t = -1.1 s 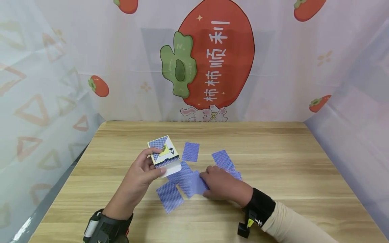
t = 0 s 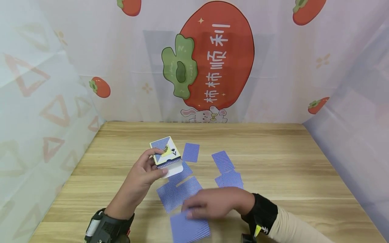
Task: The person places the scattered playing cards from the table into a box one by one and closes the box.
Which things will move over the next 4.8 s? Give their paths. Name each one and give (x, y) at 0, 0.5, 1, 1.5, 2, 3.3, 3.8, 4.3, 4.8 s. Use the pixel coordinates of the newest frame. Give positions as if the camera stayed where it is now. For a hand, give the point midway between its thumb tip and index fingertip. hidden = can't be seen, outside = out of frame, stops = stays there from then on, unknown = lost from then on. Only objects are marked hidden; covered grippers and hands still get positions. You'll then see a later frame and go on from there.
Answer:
blue-backed playing card: (190, 227) (180, 179) (177, 174) (175, 171) (174, 164) hidden hidden hidden hidden
blue-backed playing card: (223, 162) (223, 162) (223, 162) (223, 162) (223, 162) (223, 162) (216, 161) (200, 177) (200, 186)
right hand: (184, 218) (184, 175) (183, 172) (179, 170) (181, 163) (244, 156) (214, 164) (198, 179) (200, 188)

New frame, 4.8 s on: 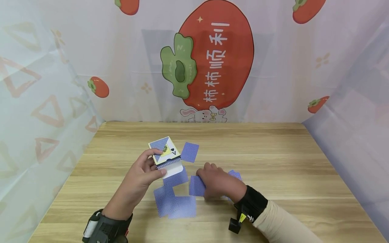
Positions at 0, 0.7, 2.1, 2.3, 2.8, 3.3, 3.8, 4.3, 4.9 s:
blue-backed playing card: (200, 186) (200, 207) (175, 172) (174, 172) hidden hidden hidden hidden hidden
blue-backed playing card: (233, 187) (233, 187) (233, 187) (233, 187) (233, 187) (233, 187) (233, 186) (198, 164) (190, 182)
right hand: (199, 188) (199, 205) (179, 174) (179, 175) (187, 165) (218, 166) (230, 188) (193, 171) (189, 184)

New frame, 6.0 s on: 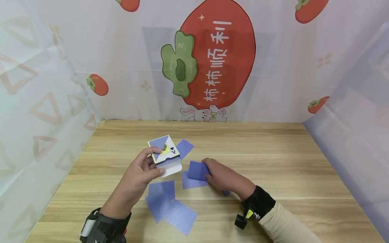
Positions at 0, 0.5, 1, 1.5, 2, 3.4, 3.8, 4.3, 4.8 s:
playing card box: (163, 151) (164, 152) (164, 152) (164, 152) (164, 150) (169, 153) (155, 146) (157, 147) (158, 148)
blue-backed playing card: (200, 171) (204, 167) (192, 175) (191, 170) (186, 168) hidden hidden hidden hidden
blue-backed playing card: (228, 188) (228, 188) (228, 188) (228, 188) (228, 188) (228, 188) (228, 188) (228, 181) (225, 178)
left hand: (160, 162) (160, 162) (160, 162) (160, 162) (162, 162) (169, 165) (154, 158) stops
right hand: (200, 170) (198, 169) (187, 177) (186, 174) (182, 169) (169, 155) (214, 162) (232, 179) (218, 176)

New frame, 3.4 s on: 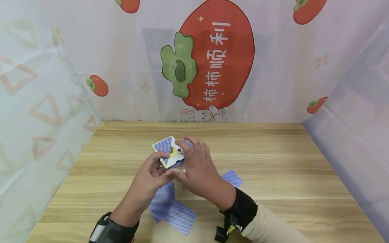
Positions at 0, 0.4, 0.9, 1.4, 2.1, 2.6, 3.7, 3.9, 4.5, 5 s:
playing card box: (169, 153) (155, 146) (157, 147) (158, 148) (159, 149) (160, 150) (162, 151) stops
blue-backed playing card: (231, 180) (231, 180) (227, 181) (224, 177) (229, 146) (219, 156) (195, 174) (192, 168) (185, 166) (181, 164)
left hand: (168, 165) (154, 158) (154, 157) (156, 159) (156, 160) (157, 160) (160, 161) stops
right hand: (169, 155) (213, 162) (231, 179) (217, 176) (228, 148) (218, 158) (190, 179) (188, 177) (179, 175) (176, 170)

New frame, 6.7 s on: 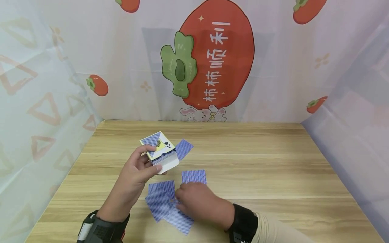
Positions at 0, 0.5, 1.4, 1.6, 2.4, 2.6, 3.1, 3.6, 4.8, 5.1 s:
playing card box: (158, 148) (158, 148) (159, 150) (159, 149) (159, 150) (160, 150) (161, 150) (162, 150) (163, 150) (168, 152)
blue-backed playing card: (181, 217) (176, 230) (225, 162) (226, 160) (217, 175) (212, 186) (199, 180) (189, 166) (178, 166) (174, 163)
left hand: (154, 158) (155, 158) (156, 159) (156, 159) (156, 159) (156, 159) (158, 160) (158, 160) (163, 162) (168, 167)
right hand: (174, 204) outside (221, 165) (223, 161) (215, 175) (210, 187) (193, 182) (184, 175) (171, 165) (161, 162)

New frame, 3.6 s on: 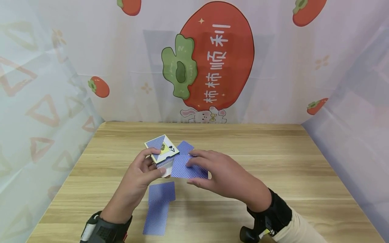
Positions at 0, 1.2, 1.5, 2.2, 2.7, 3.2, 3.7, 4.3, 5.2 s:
playing card box: (162, 151) (164, 151) (169, 153) (157, 148) (156, 148) (154, 147) (154, 148) (158, 149) (160, 150)
blue-backed playing card: (189, 167) (178, 167) (174, 164) hidden hidden hidden hidden hidden hidden
blue-backed playing card: (185, 149) (185, 149) (185, 149) (185, 149) (185, 149) (177, 148) (202, 135) (226, 141) (211, 171)
blue-backed playing card: (197, 171) (197, 171) (197, 171) (197, 171) (188, 169) stops
left hand: (159, 161) (163, 163) (169, 168) (155, 160) (153, 158) (151, 157) (151, 158) (154, 159) (156, 159)
right hand: (184, 176) (171, 166) (161, 163) (187, 148) (184, 161) (171, 150) (199, 137) (229, 144) (209, 171)

